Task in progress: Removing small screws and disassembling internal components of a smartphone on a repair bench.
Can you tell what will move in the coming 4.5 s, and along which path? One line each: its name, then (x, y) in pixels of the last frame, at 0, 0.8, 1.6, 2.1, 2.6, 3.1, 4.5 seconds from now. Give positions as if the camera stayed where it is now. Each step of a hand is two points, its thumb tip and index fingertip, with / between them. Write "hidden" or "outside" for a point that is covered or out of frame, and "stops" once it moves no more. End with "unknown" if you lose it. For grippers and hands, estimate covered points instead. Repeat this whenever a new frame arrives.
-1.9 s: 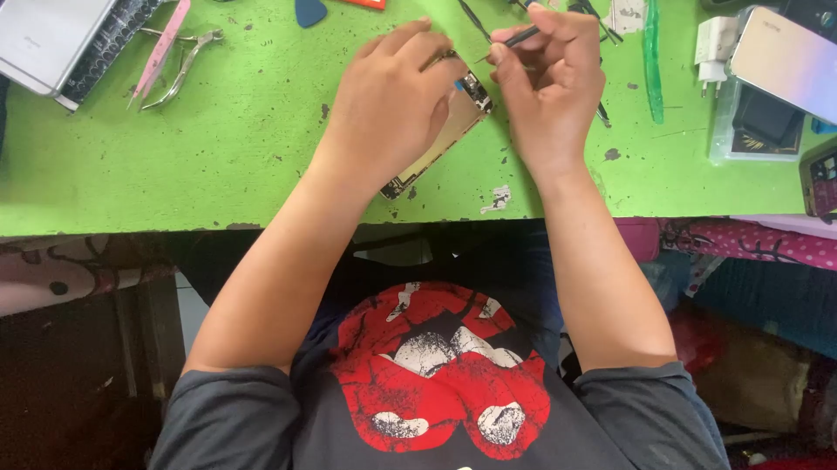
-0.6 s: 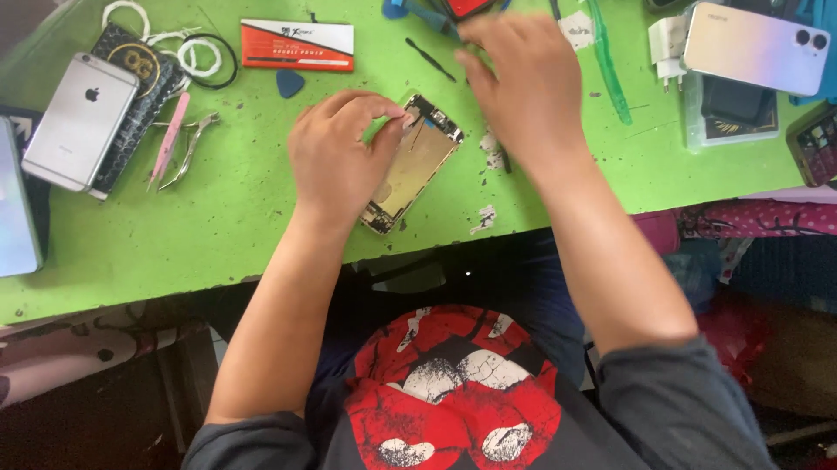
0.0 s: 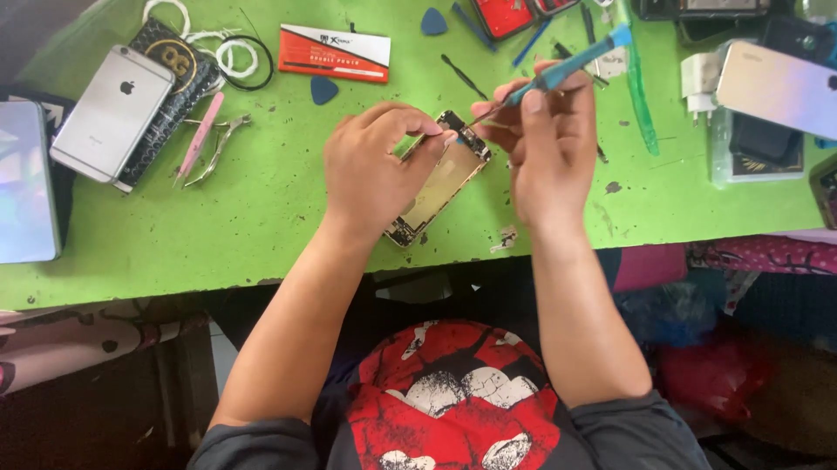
blue-handled screwdriver: (555, 77) (526, 108) (527, 107) (525, 105) (522, 106) (519, 105) (498, 95)
left hand: (445, 131)/(432, 133) (442, 136)/(436, 138) (443, 129)/(433, 136) (442, 129)/(430, 134) (438, 130)/(428, 133) (443, 130)/(430, 130) (456, 204)/(417, 127)
right hand: (534, 91)/(547, 68) (502, 120)/(596, 91) (505, 115)/(603, 88) (505, 113)/(604, 87) (501, 115)/(601, 87) (501, 115)/(594, 88) (487, 108)/(540, 76)

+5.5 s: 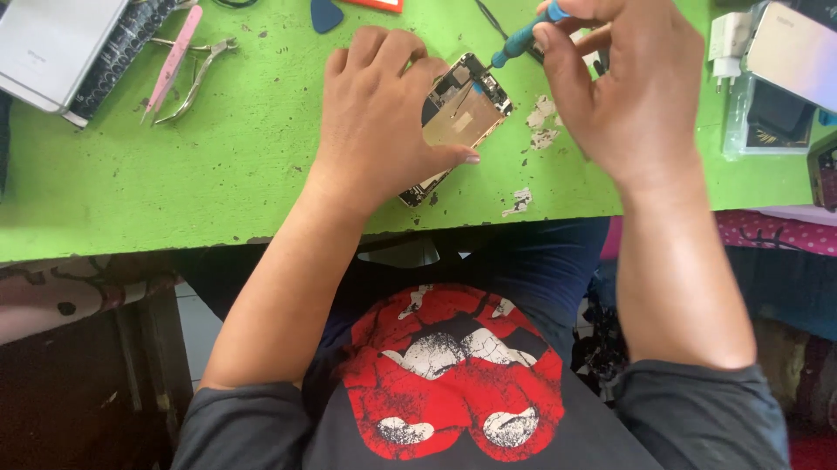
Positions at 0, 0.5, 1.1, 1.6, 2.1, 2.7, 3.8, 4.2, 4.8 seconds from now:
opened gold smartphone chassis: (451, 124) (460, 117) (438, 134) (436, 136) (434, 134) (434, 136) (467, 136) (420, 129) (394, 124)
blue-handled screwdriver: (521, 40) (513, 46) (505, 53) (514, 40) (489, 60) hidden (566, 63) (509, 64) (472, 66)
left hand: (477, 164)/(438, 71) (491, 152)/(431, 91) (422, 215)/(377, 137) (421, 217)/(376, 137) (420, 214)/(373, 135) (419, 216)/(374, 138) (476, 118)/(463, 93) (370, 62)/(445, 50) (344, 53)/(425, 54)

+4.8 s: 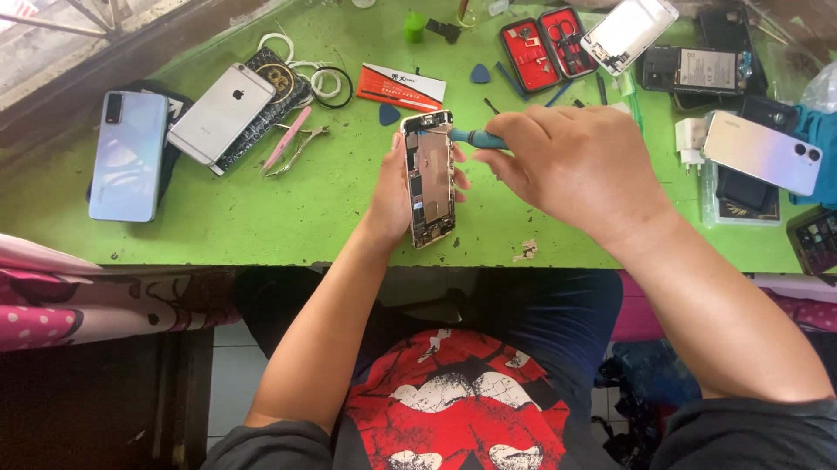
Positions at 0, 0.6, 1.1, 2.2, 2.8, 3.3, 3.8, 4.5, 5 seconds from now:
right hand: (482, 149)/(507, 131) (477, 162)/(512, 135) (479, 161)/(508, 128) (496, 147)/(506, 139) (484, 153)/(523, 144) (500, 158)/(510, 138) (496, 157)/(509, 136) (494, 155)/(512, 143) (490, 155)/(505, 140)

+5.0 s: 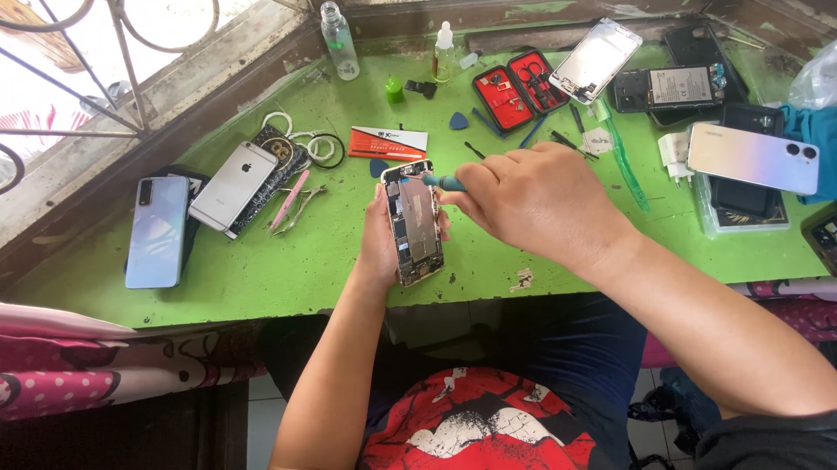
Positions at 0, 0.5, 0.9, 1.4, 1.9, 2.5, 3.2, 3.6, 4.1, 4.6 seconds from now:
opened gold smartphone chassis: (413, 223) (415, 222) (425, 224) (448, 206) (447, 217) (426, 225) stops
blue-handled screwdriver: (449, 183) (514, 147) (526, 208) (524, 208) (519, 201) hidden hidden hidden (536, 222) (536, 222)
left hand: (380, 187)/(434, 188) (383, 181)/(438, 180) (419, 167)/(416, 172) (464, 223)/(438, 175) (463, 230)/(441, 188) (433, 246)/(415, 226) (428, 244)/(419, 222) (428, 246)/(421, 219) stops
right hand: (454, 196)/(467, 180) (519, 158)/(511, 140) (534, 221)/(533, 213) (532, 220)/(532, 211) (522, 219)/(521, 217) (451, 205)/(443, 208) (442, 210)/(452, 211) (439, 209)/(452, 207) (438, 210)/(435, 206) (439, 218)/(429, 213)

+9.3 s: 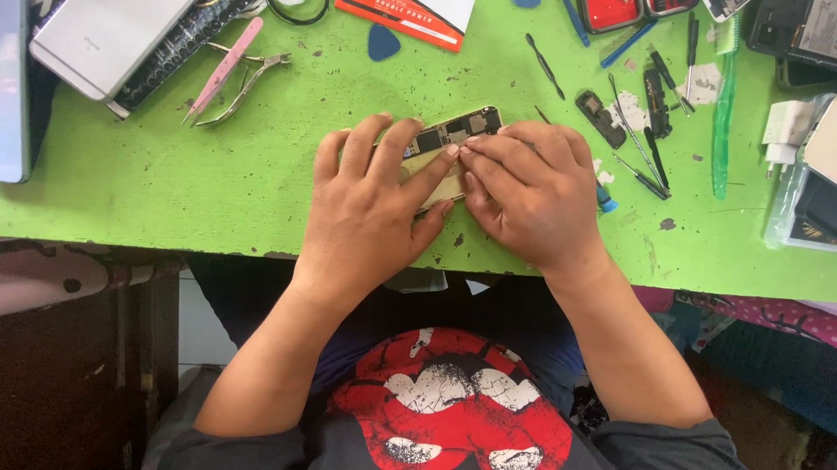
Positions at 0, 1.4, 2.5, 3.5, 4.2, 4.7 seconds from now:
opened gold smartphone chassis: (439, 164) (447, 162) (451, 185) (442, 167) stops
left hand: (451, 193)/(447, 154) (446, 190)/(436, 163) (441, 142)/(432, 154) (432, 208)/(433, 161) stops
right hand: (464, 163)/(461, 153) (554, 94)/(554, 80) (499, 161)/(492, 154) (480, 147)/(475, 146) (499, 155)/(481, 150) (470, 142)/(476, 145)

